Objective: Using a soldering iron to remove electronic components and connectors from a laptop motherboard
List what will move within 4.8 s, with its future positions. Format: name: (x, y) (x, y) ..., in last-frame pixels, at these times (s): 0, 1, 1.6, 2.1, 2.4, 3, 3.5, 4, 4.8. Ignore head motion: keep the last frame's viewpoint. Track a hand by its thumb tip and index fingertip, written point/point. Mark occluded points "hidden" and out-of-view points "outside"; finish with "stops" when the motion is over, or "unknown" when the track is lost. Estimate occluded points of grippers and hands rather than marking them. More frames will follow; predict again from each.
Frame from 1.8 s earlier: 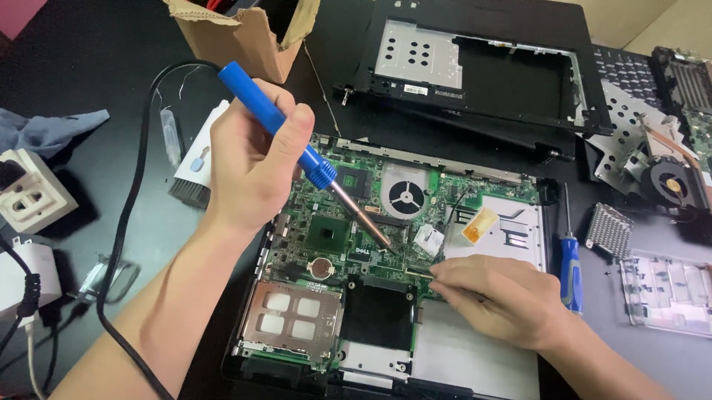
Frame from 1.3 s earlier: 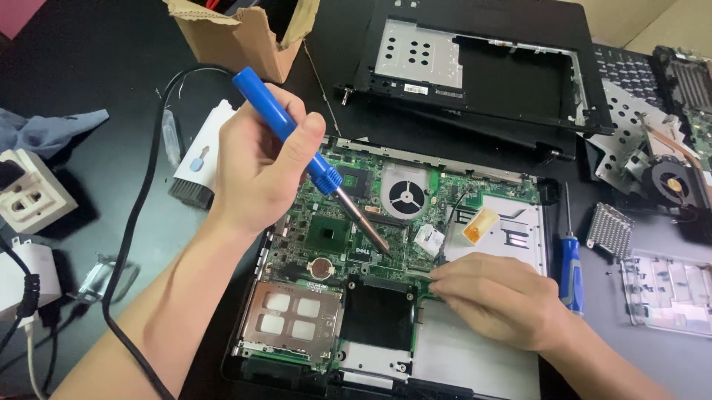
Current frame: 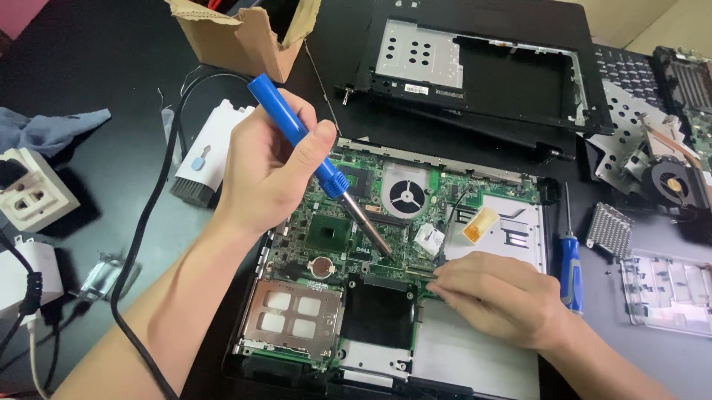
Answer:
blue soldering iron: (323, 169) (328, 172) (336, 177) (338, 177) (343, 180) (344, 181) (349, 183) stops
left hand: (330, 127)/(318, 137) (337, 131)/(321, 142) (347, 141)/(327, 149) (348, 143)/(331, 148) (354, 148)/(337, 151) (355, 149)/(338, 152) (359, 152)/(340, 156) stops

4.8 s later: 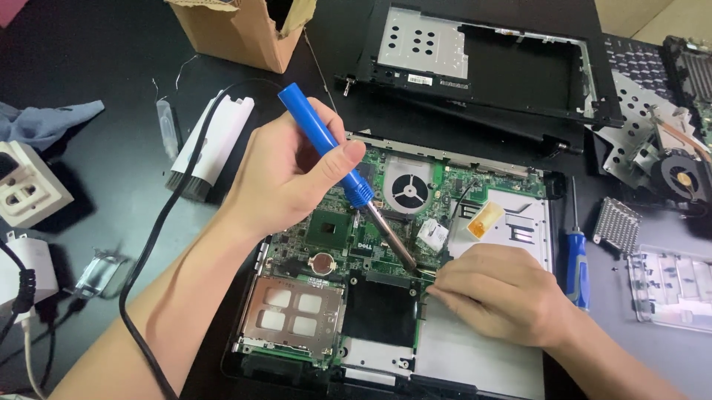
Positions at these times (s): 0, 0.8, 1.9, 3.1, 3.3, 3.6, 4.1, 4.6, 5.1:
blue soldering iron: (350, 179) (351, 179) (350, 178) (351, 179) (351, 179) (365, 187) (364, 188) (364, 189) (355, 181)
metal tweezers: (432, 276) (430, 275) (429, 277) (430, 277) (430, 276) (437, 278) (449, 281) (460, 283) (460, 283)
left hand: (361, 148)/(343, 149) (361, 149)/(343, 149) (362, 148)/(344, 152) (364, 149)/(345, 152) (363, 149)/(345, 153) (374, 162)/(352, 169) (375, 162)/(352, 171) (373, 162)/(351, 169) (361, 151)/(347, 159)
right hand: (433, 289)/(439, 285) (430, 290)/(436, 284) (432, 289)/(434, 286) (430, 288)/(435, 285) (430, 289)/(435, 285) (431, 288)/(436, 283) (431, 289)/(436, 283) (600, 254)/(582, 267) (673, 251)/(696, 209)

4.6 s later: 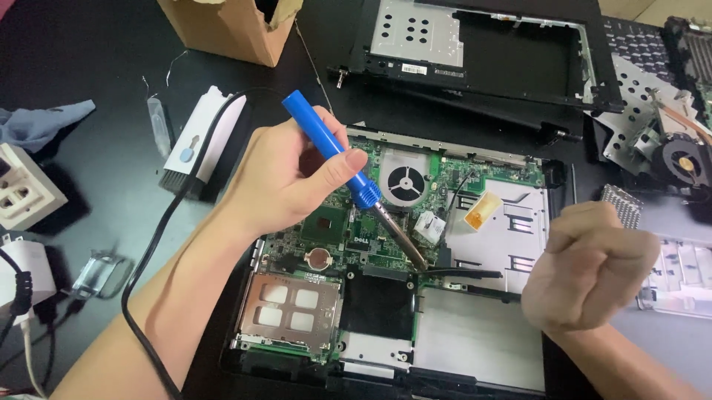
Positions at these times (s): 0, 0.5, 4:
blue soldering iron: (356, 182) (346, 175) (190, 62)
left hand: (363, 154)/(342, 163) (351, 143)/(337, 152) unknown
right hand: (596, 242)/(579, 256) (671, 238)/(694, 194) outside

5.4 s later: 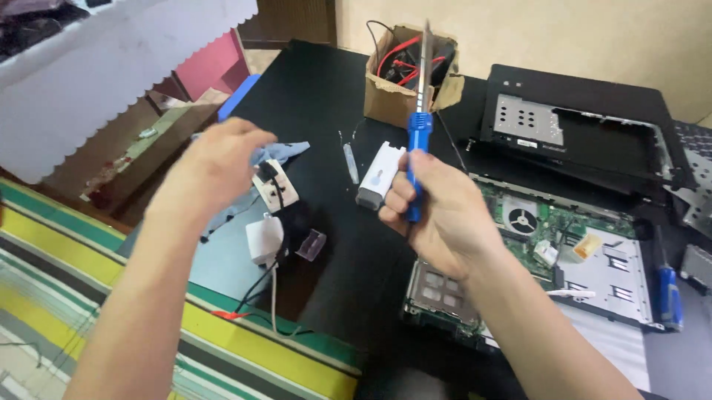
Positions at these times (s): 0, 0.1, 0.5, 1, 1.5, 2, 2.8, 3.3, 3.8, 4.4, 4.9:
blue soldering iron: (421, 124) (402, 120) (369, 109) (300, 112) (318, 115) (333, 85) (444, 46) (431, 34) (421, 24) stops
cream power strip: (275, 186) (275, 186) (263, 160) (262, 144) (286, 155) (272, 172) stops
black power plug: (267, 172) (271, 169) (254, 146) (240, 126) (218, 113) (257, 141) (276, 141) (291, 141) stops
left hand: (243, 168)/(272, 138) (263, 181)/(274, 152) (243, 146)/(261, 142) (239, 142)/(234, 126) (212, 123)/(211, 108) (233, 158)/(255, 141) (408, 37)/(418, 60) outside (407, 34)/(395, 41) (394, 59)/(382, 63) (388, 51)/(380, 71)
right hand: (411, 153)/(405, 166) (385, 150)/(381, 157) (324, 137)/(342, 145) (274, 128)/(276, 143) (282, 142)/(289, 146) (310, 120)/(313, 141) (434, 130)/(437, 146) (646, 338)/(614, 310) (681, 361)/(660, 330) outside/(706, 269) outside

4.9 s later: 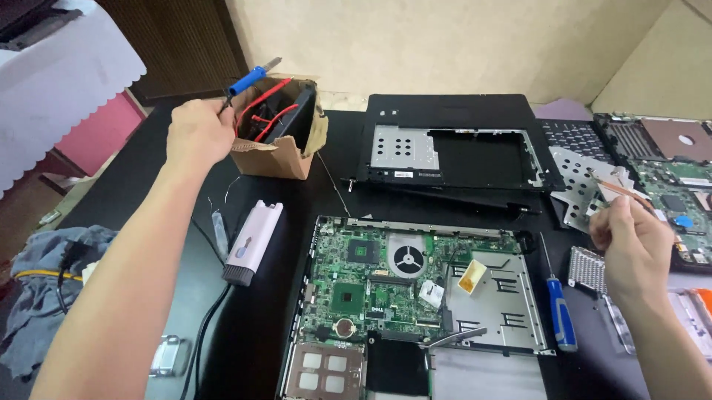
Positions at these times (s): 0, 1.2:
right hand: (623, 197)/(599, 237) (604, 204)/(578, 236)

